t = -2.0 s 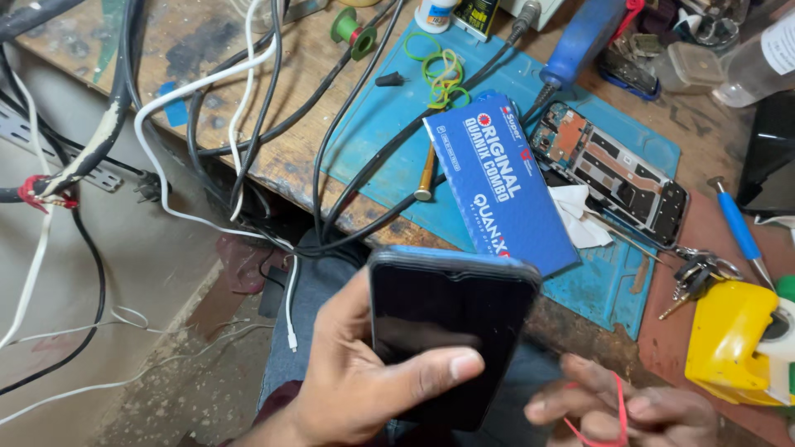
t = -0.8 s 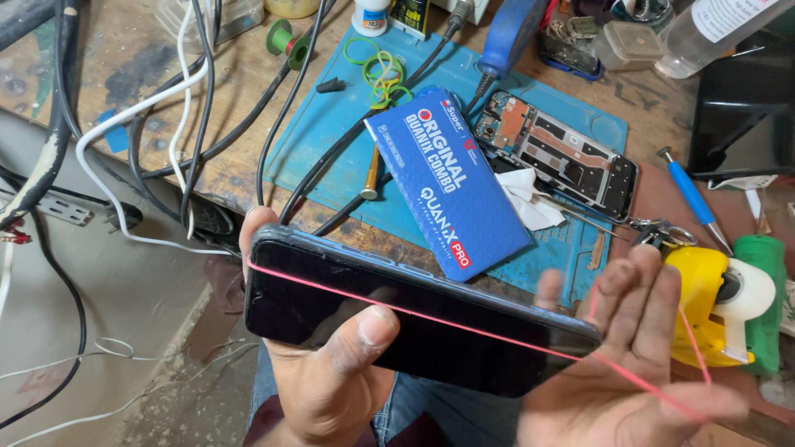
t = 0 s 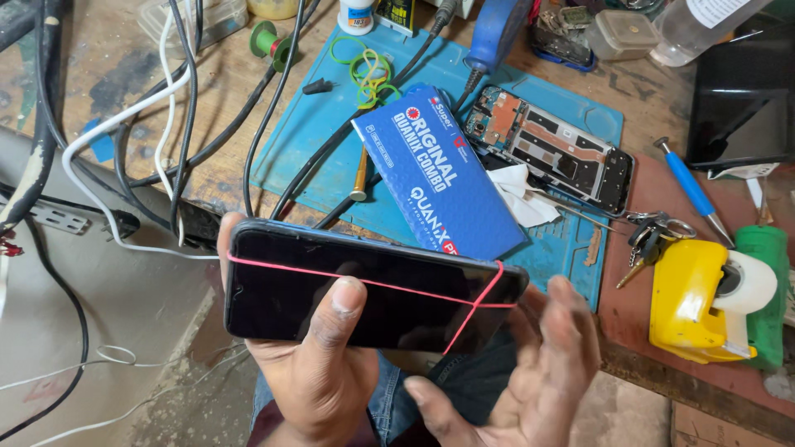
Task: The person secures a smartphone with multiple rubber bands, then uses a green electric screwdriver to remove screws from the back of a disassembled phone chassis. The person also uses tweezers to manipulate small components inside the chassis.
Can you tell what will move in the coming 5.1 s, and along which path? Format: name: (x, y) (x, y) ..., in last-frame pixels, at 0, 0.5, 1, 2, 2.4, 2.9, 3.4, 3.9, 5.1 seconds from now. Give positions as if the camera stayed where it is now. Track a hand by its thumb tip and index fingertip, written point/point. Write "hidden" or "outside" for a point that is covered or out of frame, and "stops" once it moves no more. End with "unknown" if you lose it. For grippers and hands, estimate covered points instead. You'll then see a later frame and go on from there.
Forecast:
black smartphone: (375, 288) (389, 307) (366, 332) (341, 308) (436, 356) (327, 315) (360, 313) (332, 295) (449, 356)
red rubber band: (397, 287) (408, 308) (339, 296) (316, 273) (424, 348) (278, 328) (281, 336) (278, 328) (469, 370)
beige rubber band: (371, 70) (371, 70) (371, 70) (436, 294) (503, 324) (400, 290) (383, 298) (357, 281) (440, 320)
left hand: (355, 291)/(243, 218) (361, 308)/(298, 231) (384, 388)/(364, 280) (358, 329)/(342, 246) (441, 398)/(438, 321) (352, 345)/(313, 220) (340, 328)/(223, 230) (323, 295)/(176, 250) (413, 401)/(408, 309)
right hand: (452, 382)/(573, 325) (422, 378)/(525, 269) (479, 154)/(484, 110) (466, 299)/(445, 295) (497, 350)/(518, 263) (555, 372)/(531, 372) (647, 387)/(572, 257) (577, 416)/(585, 369) (496, 306)/(541, 227)

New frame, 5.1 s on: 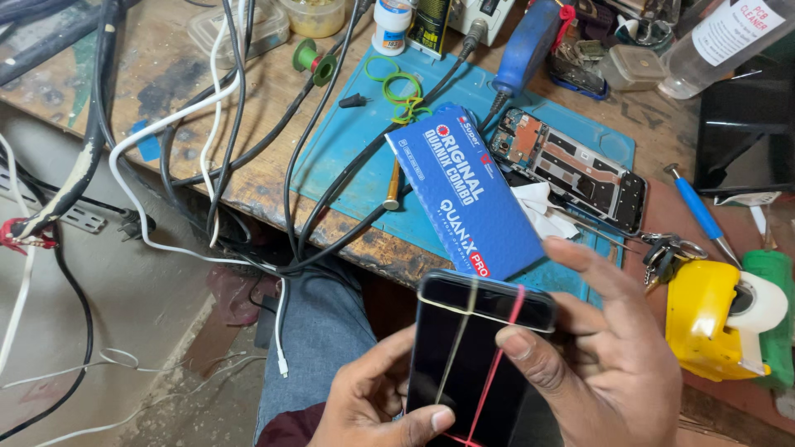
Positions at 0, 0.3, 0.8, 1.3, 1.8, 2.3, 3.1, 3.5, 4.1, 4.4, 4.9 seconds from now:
black smartphone: (475, 363) (403, 331) (395, 340) (402, 342) (410, 349) (383, 333) (446, 418) (458, 411) (452, 403) outside (435, 377)
red rubber band: (489, 379) (417, 348) (405, 358) (413, 359) (421, 363) (404, 353) (458, 410) (465, 407) (458, 397) outside (419, 366)
beige rubber band: (460, 329) (385, 298) (377, 306) (382, 310) (388, 318) (359, 302) (480, 436) (486, 432) (483, 430) (481, 415) (476, 383)
green rubber band: (401, 88) (401, 88) (418, 69) (516, 245) (481, 298) (455, 337) hidden hidden (596, 397) (460, 432) (513, 404)
left hand: (435, 408)/(428, 317) (395, 365)/(383, 288) (381, 357)/(352, 265) (388, 361)/(384, 281) (400, 366)/(377, 276) (383, 350)/(346, 268) (429, 357)/(469, 407) (423, 366)/(467, 408) (395, 381)/(433, 431) outside (352, 380)/(465, 395)
right hand: (526, 312)/(570, 238) (453, 95)/(458, 77) (433, 61)/(438, 53) (553, 242)/(527, 207) (466, 344)/(453, 305) (480, 385)/(453, 333) (479, 396)/(481, 354) (500, 382)/(503, 346) (576, 392)/(549, 368) outside/(473, 407) (640, 408)/(599, 314)

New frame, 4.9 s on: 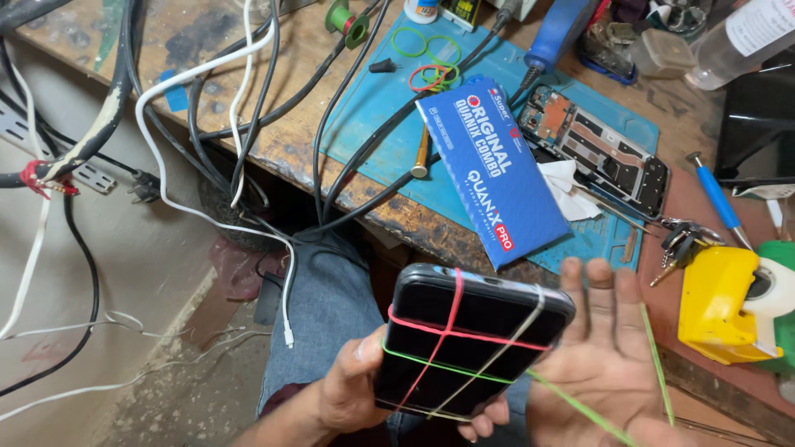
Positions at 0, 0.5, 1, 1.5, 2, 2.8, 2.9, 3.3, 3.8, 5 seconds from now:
black smartphone: (462, 344) (491, 396) (451, 374) (477, 392) (475, 387) (416, 348) (406, 340) (384, 317) (379, 314) (434, 369)
red rubber band: (446, 333) (515, 390) (395, 395) (466, 423) (470, 416) (432, 364) (422, 356) (400, 335) (390, 332) (447, 400)
beige rubber band: (503, 351) (488, 360) (475, 367) (495, 388) (489, 383) (422, 333) (409, 318) (379, 291) (368, 283) (446, 363)
green rubber band: (534, 376) (463, 406) (423, 371) (441, 408) (430, 411) (385, 382) (380, 377) (367, 359) (364, 360) (388, 410)
red rubber band: (429, 78) (429, 78) (429, 78) (429, 78) (429, 78) (429, 78) (429, 78) (419, 60) (550, 212) (500, 344)
left hand: (383, 341)/(488, 365) (433, 396)/(466, 423) (403, 410)/(445, 319) (424, 362)/(476, 389) (405, 360)/(472, 380) (367, 318)/(451, 337) (355, 306)/(444, 319) (327, 286)/(425, 286) (323, 280)/(430, 295) (389, 338)/(443, 375)
right hand: (666, 383)/(625, 293) (594, 378)/(564, 346) (537, 389)/(529, 342) (552, 390)/(551, 344) (544, 376)/(539, 333) (539, 219)/(540, 187) (520, 120)/(523, 95) (433, 61)/(433, 50) (589, 203)/(574, 166) (474, 432)/(460, 282)

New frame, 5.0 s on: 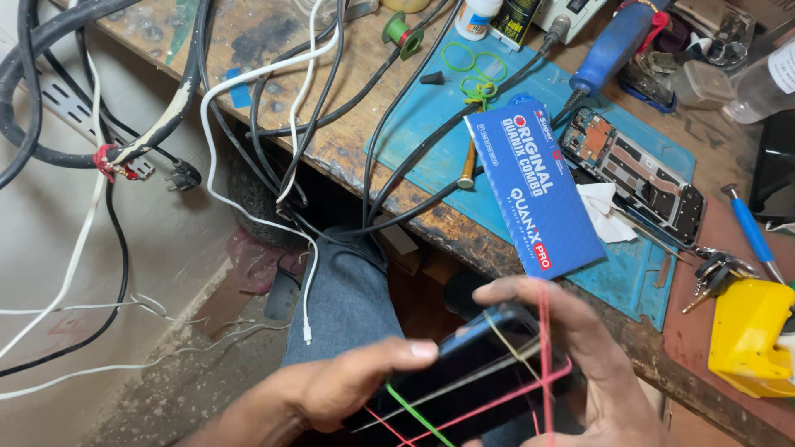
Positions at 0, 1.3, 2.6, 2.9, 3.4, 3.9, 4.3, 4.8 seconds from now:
black smartphone: (466, 379) (423, 330) (461, 334) (461, 336) (431, 290) (401, 289) (395, 287) (380, 295)
red rubber band: (478, 410) (434, 356) (468, 357) (467, 357) (458, 310) (442, 298) (428, 299) (408, 300)
beige rubber band: (478, 374) (400, 297) (445, 308) (447, 308) (415, 262) (376, 262) (375, 264) (366, 270)
green rubber band: (419, 415) (413, 386) (439, 376) (441, 375) (442, 331) (435, 332) (415, 334) (392, 335)
red rubber band: (545, 360) (590, 354) (462, 323) (459, 324) (431, 266) (400, 275) (396, 278) (381, 279)
blue Quanix box: (534, 190) (523, 174) (533, 179) stops
left hand: (424, 344)/(473, 385) (356, 281)/(483, 339) (400, 281)/(487, 328) (403, 287)/(474, 317) (360, 267)/(481, 275) (327, 300)/(454, 267) (314, 286)/(448, 264) (315, 296)/(425, 263)
right hand: (520, 444)/(504, 296) (729, 353)/(591, 188) (546, 337)/(514, 334) (525, 343)/(505, 333) (510, 376)/(549, 322) (399, 414)/(498, 316) (593, 253)/(608, 243) (500, 85)/(498, 78)

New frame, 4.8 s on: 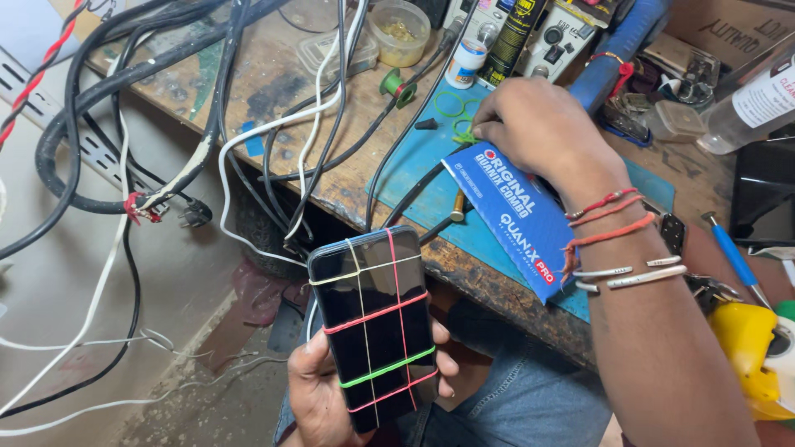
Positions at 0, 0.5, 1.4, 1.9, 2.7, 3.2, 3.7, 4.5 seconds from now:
black smartphone: (375, 328) (379, 315) (398, 324) (420, 342) (514, 446) (399, 336) (463, 340) (491, 374)
red rubber band: (402, 333) (406, 324) (411, 343) (430, 360) (432, 361) (435, 362) (489, 361) (493, 399)
beige rubber band: (361, 304) (363, 290) (370, 290) (397, 299) (562, 439) (375, 317) (444, 316) (512, 362)
green rubber band: (388, 368) (392, 356) (404, 364) (422, 382) outside (411, 411) (466, 400) (463, 408)
red rubber band: (376, 313) (379, 297) (389, 291) (418, 308) (500, 430) (401, 346) (463, 339) (506, 371)
yellow rubber band: (470, 132) (498, 104) (512, 320) (577, 339) (500, 376) (474, 388) (579, 372) (481, 394)
left hand: (314, 330)/(418, 296) (320, 307)/(438, 290) (336, 299)/(454, 304) (380, 307)/(481, 333) (474, 427)/(491, 435) (337, 372)/(489, 346) (405, 363)/(526, 348) (458, 363)/(510, 369)
right hand: (484, 129)/(482, 122) (528, 100)/(529, 91) (592, 326)/(565, 335) (565, 352)/(630, 260) outside/(513, 343) (652, 415)/(633, 410) (744, 416)/(666, 298) (601, 370)/(609, 314)

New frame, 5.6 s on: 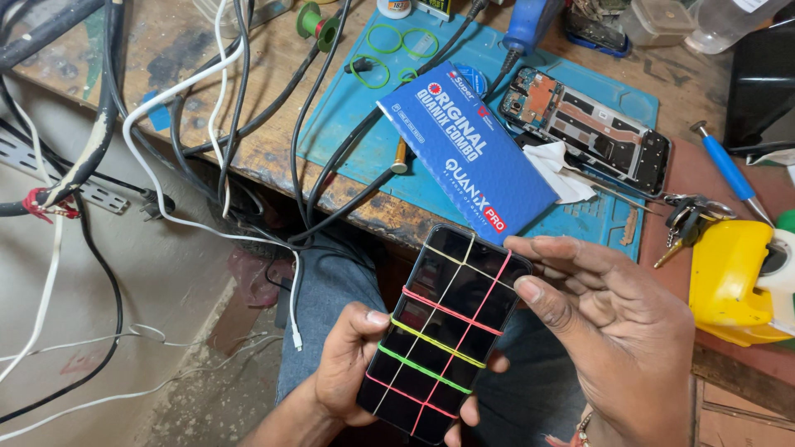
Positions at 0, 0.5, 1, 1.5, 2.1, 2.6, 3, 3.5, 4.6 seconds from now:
black smartphone: (445, 333) (436, 344) (429, 349) (429, 334) (409, 313) (413, 302) (417, 306) (427, 313) (435, 322)
red rubber band: (453, 354) (445, 368) (436, 374) (440, 353) (425, 335) (431, 324) (433, 327) (444, 334) (450, 344)
beige rubber band: (442, 297) (434, 308) (428, 311) (420, 300) (402, 282) (404, 268) (409, 271) (424, 276) (433, 290)
green rubber band: (424, 370) (415, 385) (406, 394) (413, 376) (399, 359) (403, 347) (407, 349) (416, 357) (418, 369)
red rubber band: (451, 312) (442, 328) (436, 334) (430, 318) (409, 301) (413, 283) (419, 285) (430, 296) (435, 312)
yellow rubber band: (437, 343) (428, 359) (420, 367) (420, 350) (404, 334) (408, 319) (414, 320) (422, 330) (427, 343)
left hand: (386, 311)/(488, 315) (388, 303)/(481, 316) (385, 307)/(474, 324) (369, 301)/(468, 310) (341, 294)/(456, 296) (345, 279)/(453, 276) (353, 280)/(457, 277) (365, 289)/(465, 291) (369, 309)/(467, 308)
right hand: (530, 287)/(543, 240) (523, 325)/(532, 252) (526, 320)/(527, 278) (541, 307)/(549, 256) (533, 338)/(536, 288) (413, 388)/(409, 388) (447, 436)/(468, 334) (473, 427)/(478, 325) (493, 424)/(497, 282)

